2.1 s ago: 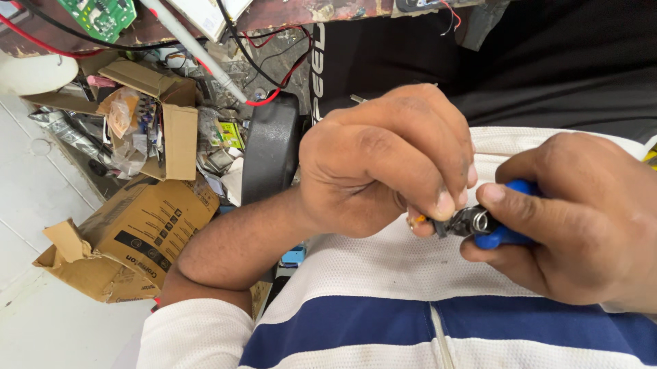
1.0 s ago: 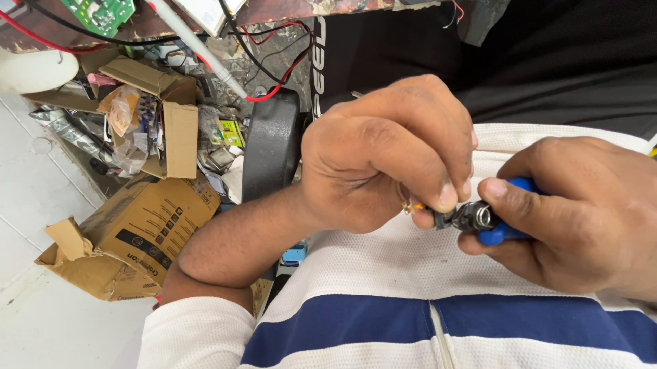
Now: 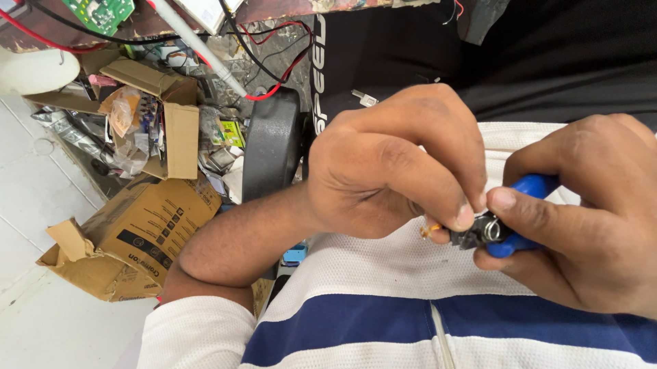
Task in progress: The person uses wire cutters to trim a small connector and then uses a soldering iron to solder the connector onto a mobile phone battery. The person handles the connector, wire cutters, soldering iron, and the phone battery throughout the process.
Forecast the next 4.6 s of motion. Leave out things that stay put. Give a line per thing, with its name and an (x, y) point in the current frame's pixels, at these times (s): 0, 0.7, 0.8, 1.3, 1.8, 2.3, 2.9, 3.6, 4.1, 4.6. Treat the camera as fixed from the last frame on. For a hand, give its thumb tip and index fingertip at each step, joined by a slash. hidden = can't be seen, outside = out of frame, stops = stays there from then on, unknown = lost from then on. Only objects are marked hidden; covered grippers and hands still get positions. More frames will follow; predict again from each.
blue-handled wire cutters: (510, 223) (508, 218) (508, 217) (507, 213) (505, 216) (560, 219) (501, 211) (502, 206) (617, 79) outside
small black connector with orange flex cable: (455, 236) (452, 227) (454, 227) (452, 219) (454, 221) (447, 210) (441, 225) (442, 218) (461, 141) (455, 35)
left hand: (469, 243)/(460, 219) (471, 232)/(455, 208) (470, 231)/(456, 208) (474, 219)/(456, 202) (468, 217)/(455, 200) (447, 220)/(439, 199) (442, 231)/(438, 215) (435, 226)/(432, 204) (457, 150)/(444, 117) (451, 59)/outside
right hand: (473, 265)/(483, 194) (479, 262)/(484, 186) (479, 263)/(486, 187) (469, 253)/(486, 185) (480, 250)/(501, 192) (501, 255)/(533, 194) (470, 252)/(473, 186) (467, 233)/(482, 215) (566, 124)/(576, 63) outside

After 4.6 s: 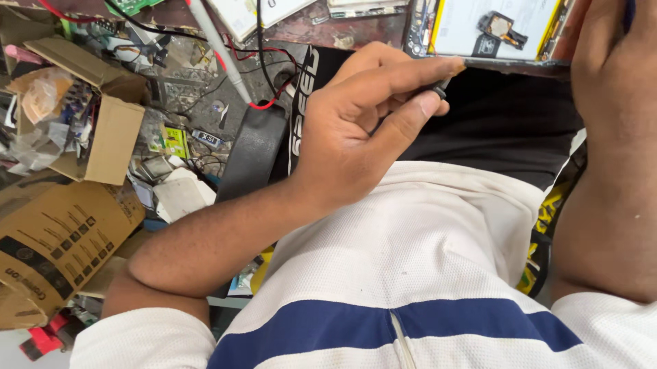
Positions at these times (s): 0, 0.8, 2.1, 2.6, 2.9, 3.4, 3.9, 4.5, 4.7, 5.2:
blue-handled wire cutters: (629, 14) outside stops
small black connector with orange flex cable: (437, 90) (430, 84) (486, 15) (493, 17) (507, 14) (513, 14) (505, 14) (513, 10) (516, 10) (497, 12)
left hand: (432, 107)/(446, 66) (424, 97)/(426, 39) (408, 133)/(405, 138) (414, 139)/(409, 144) (414, 141)/(407, 146) (413, 146)/(405, 150) (414, 152)/(407, 153) (413, 154)/(407, 153) (412, 157)/(407, 155) (408, 155)/(402, 157)
right hand: (626, 28)/(616, 22) (488, 98)/(514, 68) (505, 38)/(511, 1) (499, 45)/(508, 8) (512, 40)/(521, 5) (510, 50)/(530, 2) (510, 50)/outside (533, 41)/outside (570, 32)/outside (532, 43)/outside

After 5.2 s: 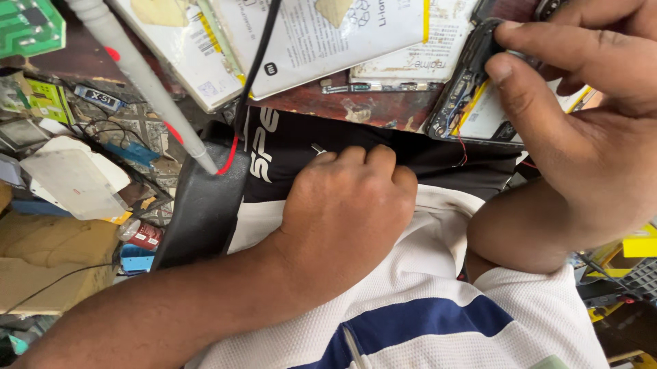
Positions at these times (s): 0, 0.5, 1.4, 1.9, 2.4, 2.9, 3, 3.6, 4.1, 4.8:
blue-handled wire cutters: hidden hidden hidden hidden hidden hidden hidden (636, 79) (636, 79) outside
small black connector with orange flex cable: (490, 48) (488, 50) (493, 49) (486, 44) (475, 23) (438, 25) (444, 19) (529, 164) (508, 215) (476, 213)
left hand: (386, 194)/(380, 195) (384, 195)/(379, 194) (382, 198)/(379, 194) (382, 195)/(379, 191) (389, 178)/(383, 184) (435, 163)/(442, 86) (438, 165)/(442, 79) (482, 225)/(505, 151) (484, 237)/(493, 211) (460, 235)/(465, 223)
right hand: (519, 94)/(544, 49) (510, 97)/(534, 57) (511, 94)/(522, 67) (493, 84)/(504, 49) (497, 60)/(500, 36) (488, 39)/(493, 25) (491, 36)/(497, 23) (540, 165)/(563, 163) (545, 144)/(611, 127) (642, 173)/(618, 125)

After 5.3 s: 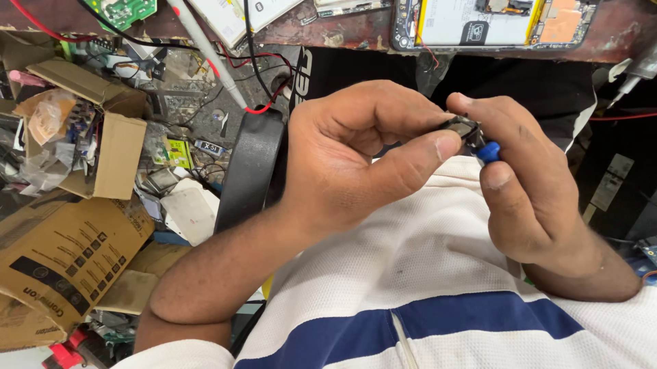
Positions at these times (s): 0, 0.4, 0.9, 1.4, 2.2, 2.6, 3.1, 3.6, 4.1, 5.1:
blue-handled wire cutters: (483, 147) (486, 147) (489, 147) (482, 153) (476, 156) (477, 148) (480, 141) (485, 145) (490, 153) (562, 116)
small black connector with orange flex cable: (457, 128) (453, 125) (451, 133) (454, 137) (443, 136) (438, 124) (443, 126) (444, 139) (455, 149) (470, 145)
left hand: (440, 149)/(435, 145) (442, 153)/(435, 144) (448, 149)/(440, 132) (449, 145)/(439, 131) (435, 142)/(431, 124) (423, 139)/(425, 134) (426, 138)/(427, 133) (430, 142)/(427, 149) (440, 148)/(436, 155) (456, 157)/(456, 144)
right hand: (496, 168)/(467, 103) (494, 166)/(473, 105) (492, 164)/(477, 107) (484, 165)/(465, 115) (472, 156)/(459, 118) (475, 157)/(460, 106) (467, 152)/(473, 94) (467, 156)/(467, 108) (484, 167)/(474, 118) (485, 149)/(541, 86)

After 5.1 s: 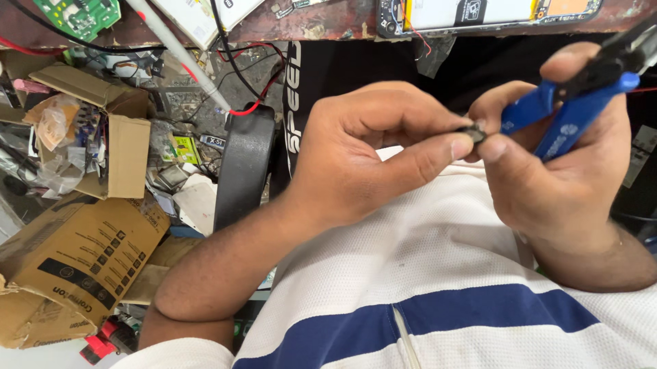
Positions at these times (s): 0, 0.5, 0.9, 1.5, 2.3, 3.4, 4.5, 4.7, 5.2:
blue-handled wire cutters: (575, 97) (491, 136) (561, 79) outside outside stops
small black connector with orange flex cable: (472, 134) (417, 73) (418, 61) (388, 36) outside outside outside outside outside
left hand: (455, 151)/(455, 137) (398, 83)/(418, 83) (393, 80)/(402, 69) (405, 54)/(385, 28) (421, 76)/(400, 116) (421, 118)/(396, 140) (406, 53)/(398, 42) (408, 47)/outside (394, 48)/outside
right hand: (490, 136)/(551, 63) (449, 151)/(473, 116) (530, 87)/(571, 42) outside (458, 19)/outside (503, 3)/outside outside outside outside

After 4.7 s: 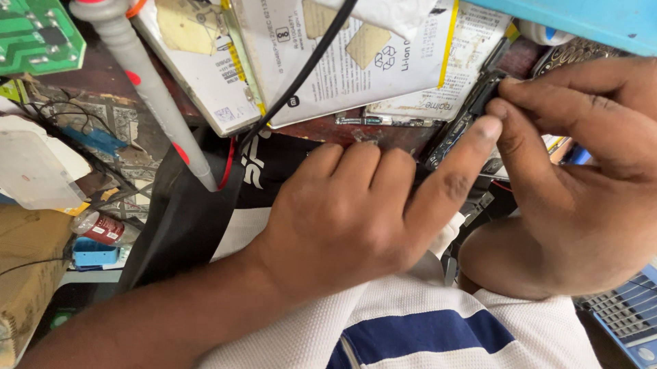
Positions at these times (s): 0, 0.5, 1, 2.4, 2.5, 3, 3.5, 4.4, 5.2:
left hand: (432, 171)/(478, 128) (406, 150)/(469, 104) (400, 135)/(457, 95) (329, 203)/(336, 169) (327, 205)/(334, 171) (329, 202)/(336, 171) (329, 199)/(336, 172) (393, 152)/(384, 163) (401, 142)/(435, 123)
right hand: (509, 122)/(520, 104) (506, 106)/(519, 91) (498, 65)/(511, 53) (502, 74)/(520, 54) (504, 71)/(521, 54) (498, 67)/(518, 47) (507, 66)/(520, 48) (427, 158)/(471, 143) (400, 173)/(419, 183)

